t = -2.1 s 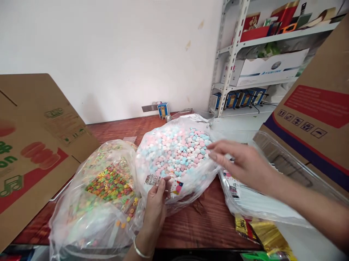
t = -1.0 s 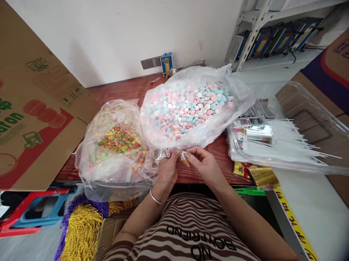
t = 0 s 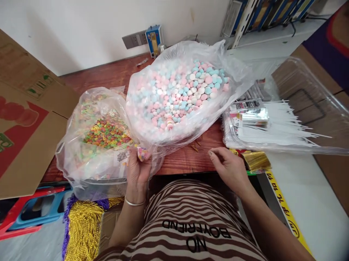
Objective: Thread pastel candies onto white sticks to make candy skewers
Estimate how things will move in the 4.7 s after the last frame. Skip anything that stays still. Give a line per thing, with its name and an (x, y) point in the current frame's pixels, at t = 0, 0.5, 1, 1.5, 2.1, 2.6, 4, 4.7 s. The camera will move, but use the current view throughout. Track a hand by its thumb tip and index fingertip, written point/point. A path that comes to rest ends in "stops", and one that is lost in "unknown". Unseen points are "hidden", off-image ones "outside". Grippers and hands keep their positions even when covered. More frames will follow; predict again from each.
clear printed candy wrapper: (134, 153) (128, 155) (134, 143) (134, 144) (137, 143) (144, 140) (164, 141) (153, 135)
pink and white candy skewer: (170, 122) (171, 124) (175, 147) (171, 157) (175, 159) (171, 165) (181, 121) (189, 147)
left hand: (131, 143)/(136, 151) (124, 147)/(132, 155) (134, 133)/(139, 145) (134, 135)/(140, 146) (140, 137)/(141, 145) (149, 133)/(146, 135) (166, 135)/(163, 137) (155, 129)/(160, 137)
right hand: (210, 153)/(208, 155) (173, 137)/(172, 130) (193, 166)/(187, 168) (195, 174)/(186, 173) (203, 174)/(196, 171) (201, 175)/(192, 170) (184, 138)/(183, 145) (206, 164)/(197, 158)

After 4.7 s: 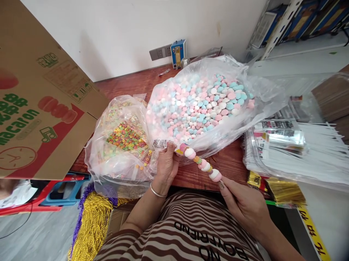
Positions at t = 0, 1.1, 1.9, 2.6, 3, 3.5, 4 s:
clear printed candy wrapper: (169, 146) (176, 147) (181, 144) (183, 142) (185, 141) (188, 141) (183, 140)
pink and white candy skewer: (204, 165) (203, 167) (200, 167) (199, 164) (201, 162) (202, 160) (202, 159)
left hand: (171, 142)/(175, 148) (183, 145)/(182, 149) (187, 137)/(189, 142) (191, 138)/(196, 142) (190, 137)/(200, 144) (193, 138)/(203, 145) (196, 140)/(190, 136)
right hand: (221, 186)/(212, 177) (223, 184)/(219, 193) (216, 188)/(213, 189) (213, 182)/(210, 182) (217, 172)/(212, 186) (215, 174)/(211, 179) (216, 171)/(210, 180)

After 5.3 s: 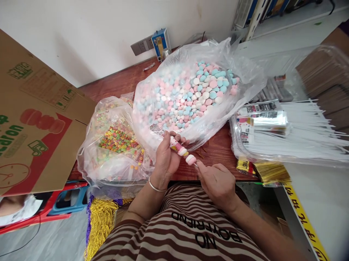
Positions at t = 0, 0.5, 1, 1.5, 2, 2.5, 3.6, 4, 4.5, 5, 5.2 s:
clear printed candy wrapper: (166, 136) (168, 126) (166, 127) (171, 126) (159, 121) (165, 125) (148, 125) (166, 138) (166, 136) (165, 134) (165, 132)
pink and white candy skewer: (183, 152) (183, 141) (181, 138) (184, 136) (176, 137) (181, 139) (188, 140) (186, 136) (179, 138) stops
left hand: (167, 129)/(175, 135) (171, 121)/(178, 127) (168, 121)/(174, 121) (174, 123)/(175, 121) (156, 109)/(159, 115) (165, 112)/(170, 115) (149, 115)/(155, 117) (181, 140)/(180, 133) (185, 140)/(179, 135) (181, 136)/(182, 136) (179, 135)/(182, 132)
right hand: (198, 170)/(194, 164) (194, 156)/(192, 164) (197, 149)/(192, 158) (194, 152)/(193, 155) (197, 153)/(185, 156) (200, 159)/(193, 151) (205, 158)/(199, 151) (198, 154)/(194, 153) (191, 155)/(185, 159) (189, 157)/(185, 162) (191, 156)/(187, 159)

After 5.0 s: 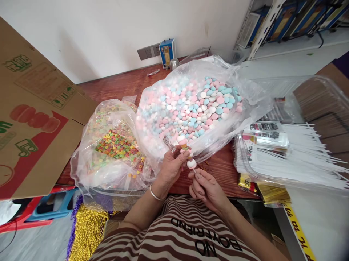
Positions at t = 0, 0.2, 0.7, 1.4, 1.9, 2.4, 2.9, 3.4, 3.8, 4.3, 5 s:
clear printed candy wrapper: (171, 146) (172, 145) (170, 148) (175, 149) (180, 150) (182, 149) (165, 147) (160, 149) (143, 154) (94, 184) (106, 177)
pink and white candy skewer: (187, 153) (187, 151) (187, 153) (187, 150) (191, 149) (196, 145) (194, 144) (186, 142) (178, 143) (135, 165) (125, 167)
left hand: (190, 151)/(188, 149) (188, 151)/(188, 145) (185, 151)/(188, 147) (196, 161)/(189, 146) (196, 161)/(193, 147) (194, 163)/(191, 144) (167, 141)/(179, 144) (170, 148)/(168, 150) (139, 144)/(152, 150) (83, 179)/(100, 172) (108, 169)/(105, 168)
right hand: (195, 173)/(190, 177) (197, 171)/(192, 175) (198, 172)/(191, 178) (195, 173)/(190, 180) (197, 168)/(193, 178) (199, 166)/(195, 175) (202, 166)/(198, 168) (197, 160)/(195, 161) (192, 161)/(192, 162) (155, 175)/(155, 175) (139, 188)/(140, 177)

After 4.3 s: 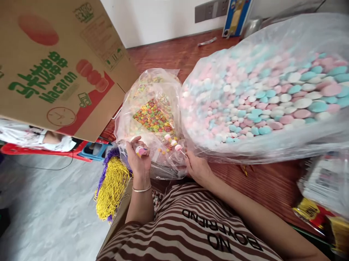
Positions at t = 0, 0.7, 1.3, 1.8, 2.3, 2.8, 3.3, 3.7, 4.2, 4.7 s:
clear printed candy wrapper: (133, 147) (143, 144) (207, 148) (235, 149) (239, 150) (213, 120) (239, 120) stops
pink and white candy skewer: (174, 143) (163, 141) (217, 145) stops
white stick: hidden hidden hidden hidden outside outside (328, 145) (301, 140) (331, 147) (332, 147)
left hand: (126, 139)/(140, 139) (148, 138)/(144, 136) (223, 145)/(212, 150) (245, 135)/(248, 136) (241, 128)/(253, 135) (230, 114)/(220, 100) (300, 158)/(293, 160) (272, 152)/(265, 155) (261, 123)/(264, 124) (258, 108)/(253, 108)
right hand: (186, 159)/(184, 158) (168, 165)/(169, 155) outside outside outside unknown

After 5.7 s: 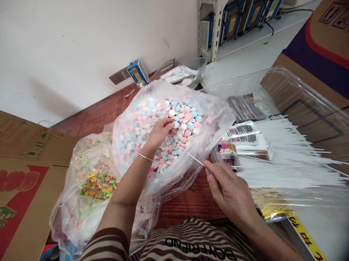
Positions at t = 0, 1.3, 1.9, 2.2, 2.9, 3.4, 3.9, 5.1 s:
white stick: (198, 161) (180, 173) (180, 176) (179, 178) (181, 176) (156, 190) (138, 194) (129, 200)
blue and white candy: (176, 125) (166, 160) (168, 166) (167, 164) (172, 167) (152, 185) (136, 191) (130, 201)
small cereal ring: hidden hidden hidden hidden hidden hidden (114, 179) (117, 198)
left hand: (175, 124)/(175, 122) (171, 166)/(165, 156) (173, 171)/(169, 165) (172, 169)/(167, 164) (175, 171)/(174, 165) (151, 199)/(144, 181) (114, 177)/(117, 176) (113, 198)/(116, 189)
right hand: (210, 173)/(200, 162) (192, 188)/(181, 172) (190, 192)/(181, 175) (191, 196)/(181, 178) (190, 189)/(180, 174) (153, 190)/(159, 186) (135, 194)/(142, 193) (136, 205)/(134, 205)

